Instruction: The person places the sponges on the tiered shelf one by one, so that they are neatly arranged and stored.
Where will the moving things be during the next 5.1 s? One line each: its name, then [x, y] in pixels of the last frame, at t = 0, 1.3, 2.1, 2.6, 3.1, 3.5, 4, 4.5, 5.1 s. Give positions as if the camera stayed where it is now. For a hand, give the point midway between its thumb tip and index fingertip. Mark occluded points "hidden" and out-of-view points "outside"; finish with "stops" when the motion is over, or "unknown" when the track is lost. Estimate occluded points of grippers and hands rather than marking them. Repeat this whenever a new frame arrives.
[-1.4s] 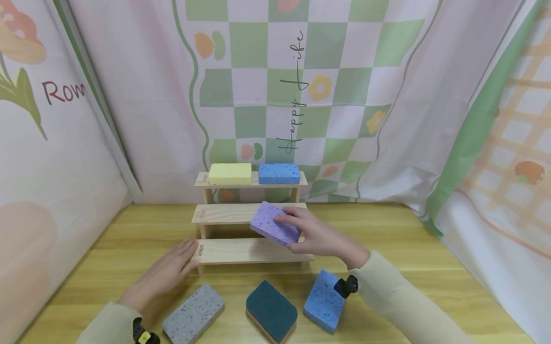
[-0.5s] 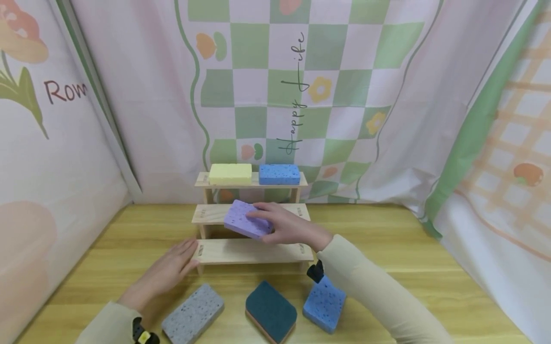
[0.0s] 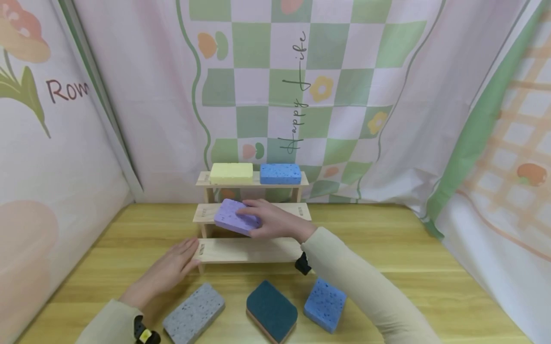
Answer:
purple sponge: [238, 217] [229, 210] stops
right hand: [255, 222] [248, 215] [247, 214] [248, 212] [256, 209] [267, 212] [283, 218] [300, 225] [318, 243]

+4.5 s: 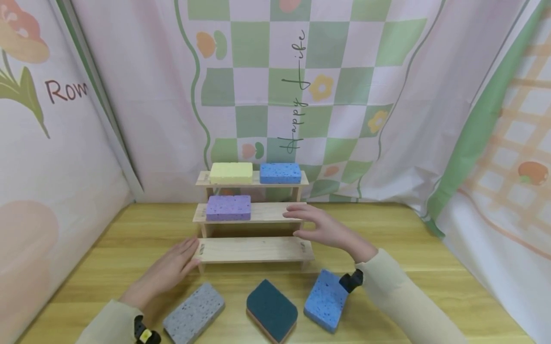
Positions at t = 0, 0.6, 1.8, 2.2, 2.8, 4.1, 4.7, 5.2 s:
blue speckled sponge: [326, 300] [326, 300] [326, 300] [326, 300] [328, 304] [330, 303] [329, 292] [322, 273]
right hand: [300, 225] [318, 242] [342, 293] [339, 300] [338, 303] [345, 299] [343, 288] [337, 269]

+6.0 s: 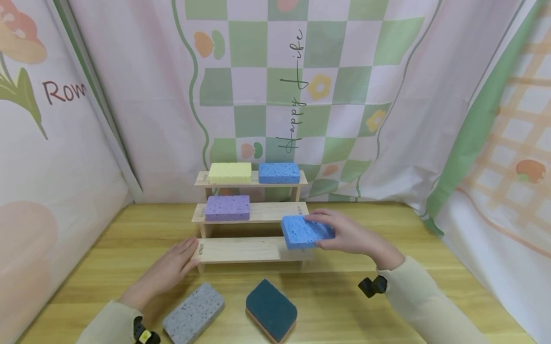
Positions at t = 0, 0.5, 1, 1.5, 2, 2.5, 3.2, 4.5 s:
blue speckled sponge: [308, 231] [299, 217] [286, 210] [279, 207] stops
right hand: [321, 230] [312, 217] [300, 209] [292, 206] [290, 208] [290, 209] [290, 208] [295, 220]

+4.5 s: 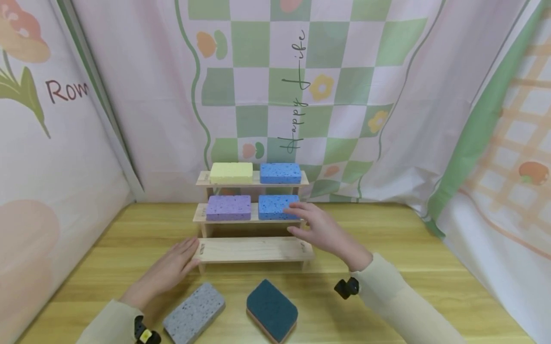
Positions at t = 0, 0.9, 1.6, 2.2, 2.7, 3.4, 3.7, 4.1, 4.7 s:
dark green and pink scouring sponge: [272, 311] [272, 311] [272, 311] [272, 311] [272, 311] [274, 309] [273, 304] [272, 295] [261, 272]
right hand: [297, 220] [292, 273] [280, 307] [278, 319] [278, 320] [281, 318] [283, 313] [284, 302] [274, 281]

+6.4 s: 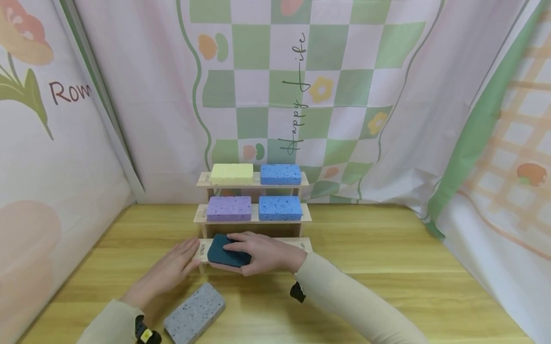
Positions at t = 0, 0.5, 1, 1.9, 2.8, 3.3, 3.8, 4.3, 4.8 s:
right hand: [242, 258] [241, 256] [243, 252] [241, 254] [224, 297] [216, 311] [216, 317] [219, 317] [222, 322]

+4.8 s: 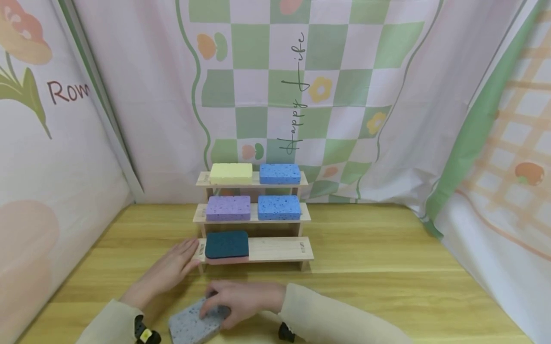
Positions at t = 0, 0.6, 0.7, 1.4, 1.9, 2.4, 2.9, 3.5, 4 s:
gray speckled sponge: [200, 320] [213, 317] [217, 314] [244, 285] [260, 266] [275, 251] [283, 249] stops
right hand: [221, 322] [236, 314] [239, 312] [267, 287] [282, 270] [295, 256] [302, 253] stops

